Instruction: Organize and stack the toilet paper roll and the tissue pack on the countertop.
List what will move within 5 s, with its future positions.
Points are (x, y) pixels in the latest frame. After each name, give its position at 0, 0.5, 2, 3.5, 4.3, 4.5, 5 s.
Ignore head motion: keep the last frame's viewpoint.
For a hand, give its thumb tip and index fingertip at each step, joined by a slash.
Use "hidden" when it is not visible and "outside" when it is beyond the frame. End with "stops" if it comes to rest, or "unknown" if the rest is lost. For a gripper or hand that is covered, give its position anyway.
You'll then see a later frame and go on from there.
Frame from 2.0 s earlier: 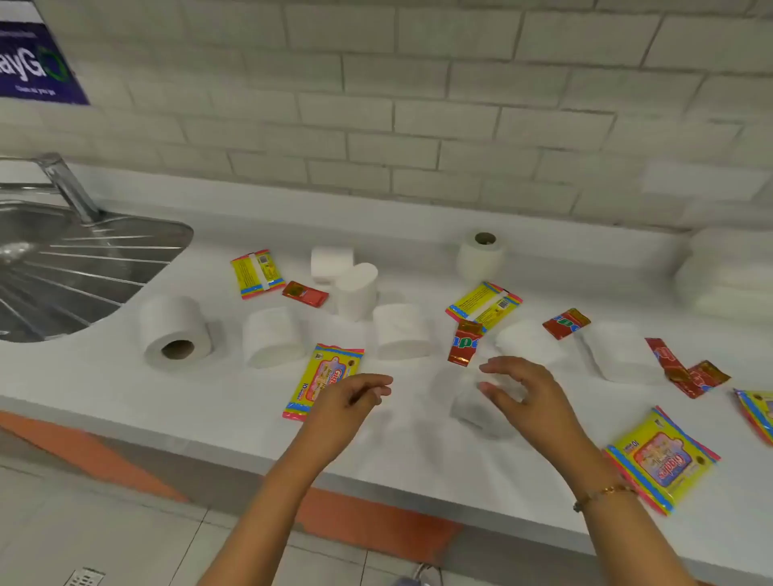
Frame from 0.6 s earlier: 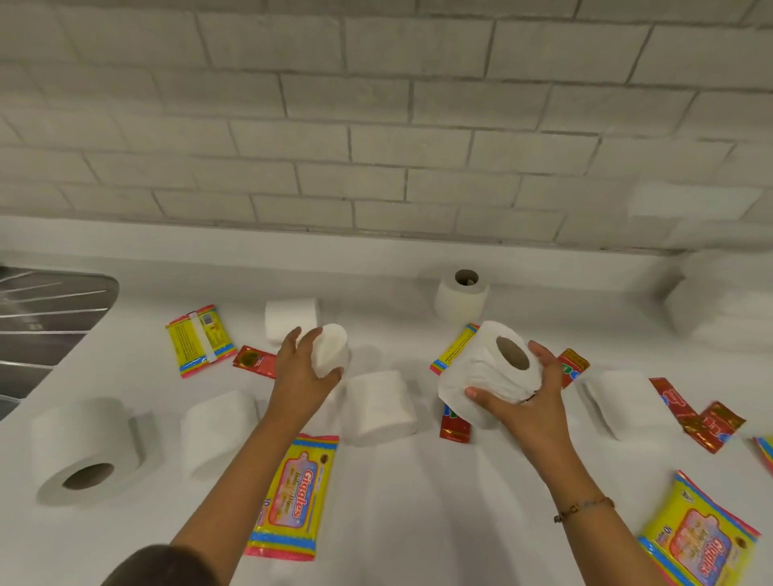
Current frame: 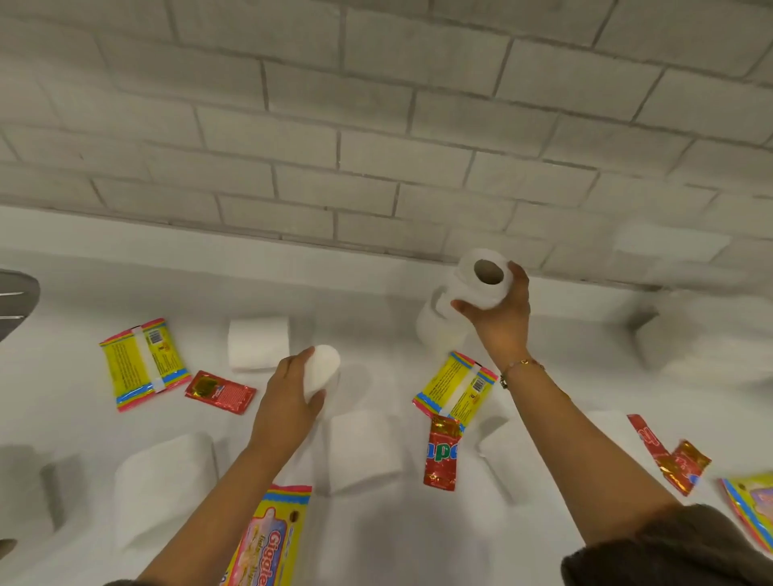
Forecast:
flattened white tissue roll: (320, 371) (320, 370) (338, 316) (335, 306) stops
flattened white tissue roll: (512, 459) (512, 459) (515, 393) (380, 314) stops
flattened white tissue roll: (258, 342) (258, 342) (258, 342) (259, 334) (267, 298) stops
left hand: (323, 388)/(310, 347) (322, 386)/(308, 347) (336, 343)/(339, 306) (258, 364)/(259, 314) (277, 325)/(236, 298) (274, 365)/(252, 333) (268, 482)/(262, 441)
right hand: (453, 300)/(503, 264) (443, 292)/(504, 255) (499, 420)/(534, 386) (372, 334)/(406, 320) (388, 390)/(393, 376) (372, 412)/(387, 395) (345, 447)/(379, 402)

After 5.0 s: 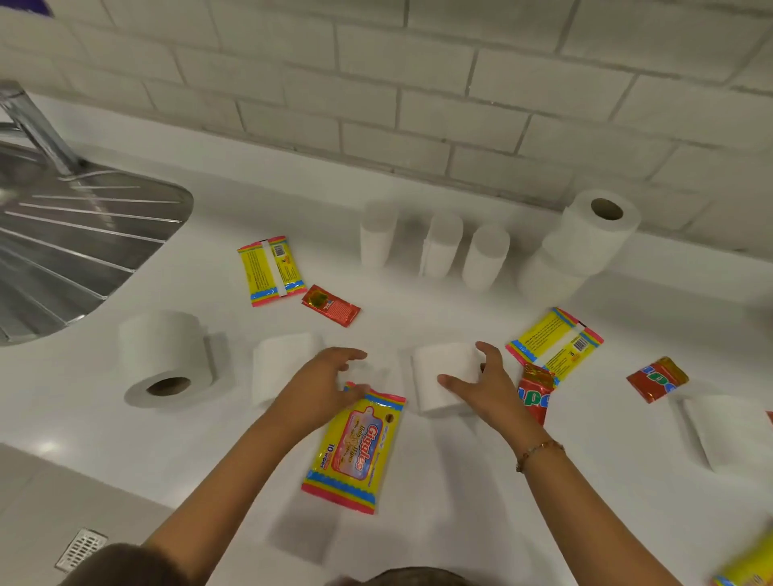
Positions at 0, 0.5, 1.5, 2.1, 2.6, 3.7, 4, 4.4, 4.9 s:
flattened white tissue roll: (446, 376) (451, 359) (497, 216) stops
yellow wipes pack: (355, 448) (377, 433) (385, 375) (589, 331) (718, 348) (712, 335) stops
yellow wipes pack: (554, 344) (554, 344) (554, 344) (554, 344) hidden (559, 340) (576, 361) (607, 395) (676, 372)
yellow wipes pack: (749, 565) (749, 565) (749, 565) (749, 565) (749, 565) (749, 565) outside (761, 557) outside
left hand: (370, 386)/(367, 352) (381, 431)/(375, 366) (394, 371)/(390, 331) (599, 328)/(620, 315) (749, 337)/(740, 320) (587, 371)/(588, 340) (590, 390)/(583, 364) (629, 437)/(610, 396) (649, 374)/(652, 375)
right hand: (439, 374)/(474, 341) (456, 350)/(479, 329) (507, 277)/(540, 255) (725, 400)/(738, 391) outside outside outside outside outside

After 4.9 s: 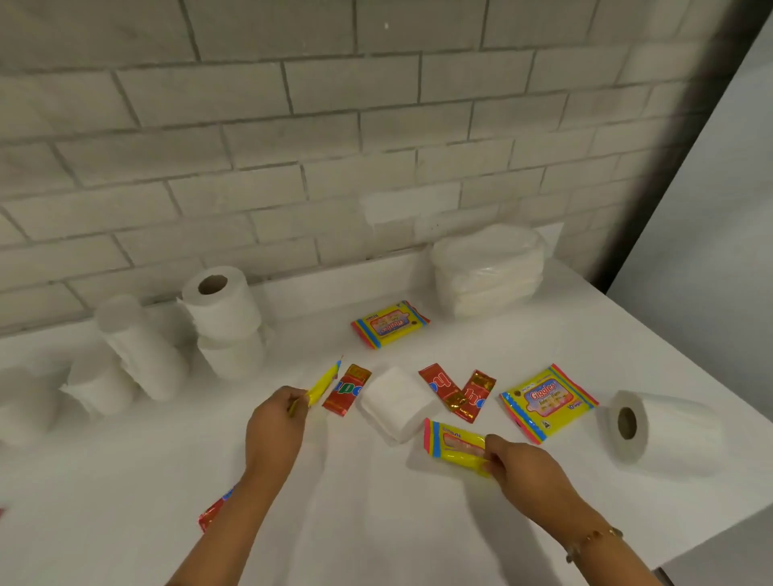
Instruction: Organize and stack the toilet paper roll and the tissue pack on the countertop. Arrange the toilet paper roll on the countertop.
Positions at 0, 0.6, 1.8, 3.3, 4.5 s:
yellow wipes pack: (320, 385) (392, 317) (384, 332) stops
yellow wipes pack: (463, 447) (521, 386) (397, 305) (397, 305) hidden
yellow wipes pack: (547, 402) (547, 402) (547, 402) (474, 397) (394, 312)
left hand: (299, 400)/(306, 398) (387, 323)/(388, 324) (351, 376)/(357, 365) (366, 377)/(378, 361) (406, 374)/(414, 361)
right hand: (482, 454)/(480, 451) (534, 391)/(547, 393) (451, 355)/(449, 342) (457, 419)/(484, 393) (488, 368)/(477, 354)

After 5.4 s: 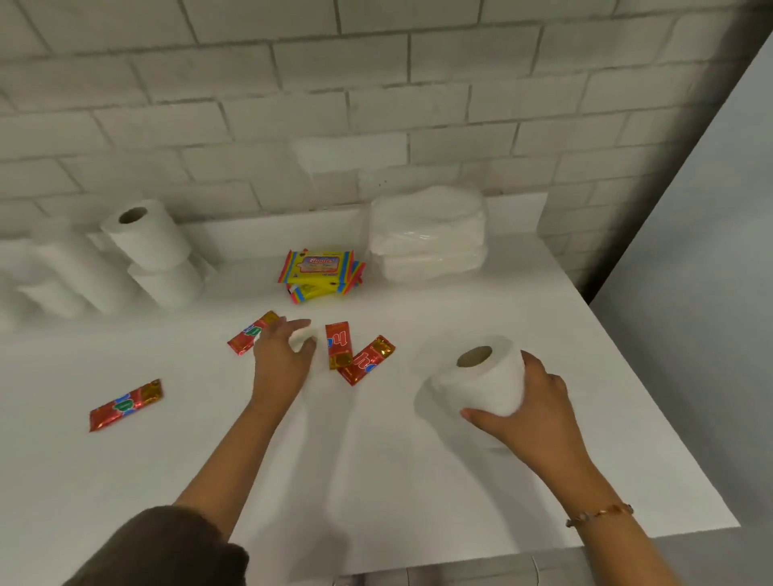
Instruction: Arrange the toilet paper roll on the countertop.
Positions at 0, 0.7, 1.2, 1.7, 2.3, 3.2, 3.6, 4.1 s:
flattened white tissue roll: (302, 341) (224, 404) outside outside outside outside outside outside
toilet paper roll with cardboard core: (481, 378) (344, 394) outside outside (46, 169) (217, 268) (208, 270) (208, 270)
left hand: (310, 337)/(307, 324) (230, 399)/(198, 388) outside outside outside outside outside outside
right hand: (459, 415)/(492, 356) (320, 425)/(371, 345) outside outside (22, 184)/(71, 131) (194, 276)/(236, 254) (130, 296)/(170, 276) outside

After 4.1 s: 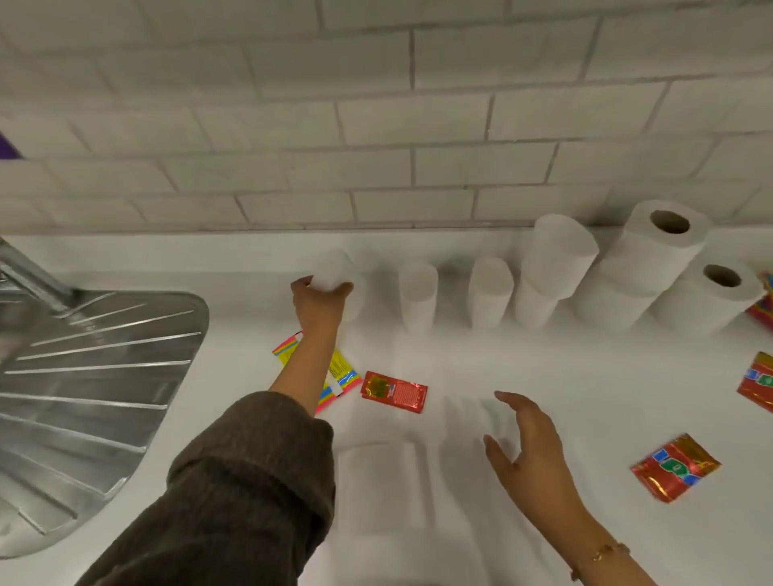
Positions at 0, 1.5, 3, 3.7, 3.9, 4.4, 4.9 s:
flattened white tissue roll: (337, 284) (491, 247) (506, 244) stops
flattened white tissue roll: (377, 487) hidden (411, 314) (417, 259) stops
toilet paper roll with cardboard core: hidden hidden (274, 459) (310, 400) (398, 399) (768, 312) (762, 246)
left hand: (352, 281)/(314, 280) (523, 254)/(461, 225) (295, 453)/(232, 421) (337, 418)/(274, 378) (422, 424)/(369, 371) outside/(756, 296) outside/(753, 235)
right hand: (483, 441)/(493, 397) (516, 430)/(537, 390) (406, 329)/(431, 304) (430, 297)/(443, 269) (527, 370)/(524, 374) outside outside

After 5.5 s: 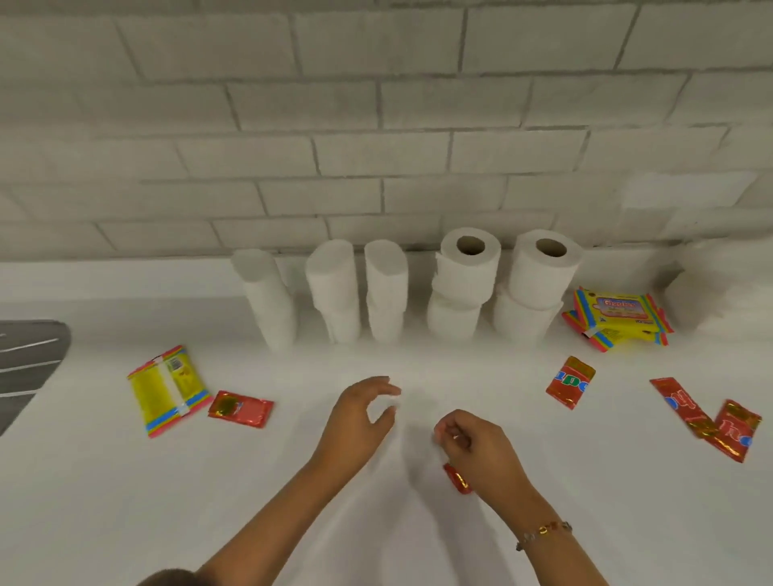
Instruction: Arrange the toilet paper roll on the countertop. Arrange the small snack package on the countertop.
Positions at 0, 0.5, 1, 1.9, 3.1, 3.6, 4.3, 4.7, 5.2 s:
yellow wipes pack: (169, 389) (169, 389) (167, 391) (87, 398) (566, 465) (681, 337) (640, 302) (653, 307) (653, 307)
small red sachet: (240, 408) (240, 408) (224, 407) (220, 341) stops
red sachet with green and blue logo: (571, 381) (571, 381) (571, 381) (571, 381) (571, 381) (571, 381) (567, 380) (565, 379) (593, 501)
red and gold sachet: (682, 405) (682, 405) (682, 405) (682, 405) (682, 405) (682, 405) (682, 405) (680, 401) (631, 495)
left hand: (395, 408)/(404, 392) (166, 463)/(172, 441) (136, 418)/(120, 405) (67, 414)/(68, 409) (529, 480)/(556, 468) (653, 355)/(668, 336) (632, 333)/(634, 309) (576, 415)/(560, 381) (634, 558)/(617, 527)
right hand: (440, 433)/(436, 440) (222, 475)/(222, 462) (215, 452)/(220, 409) (199, 384)/(216, 359) (692, 555)/(676, 534) outside outside (707, 447)/(682, 404) (666, 536)/(627, 505)

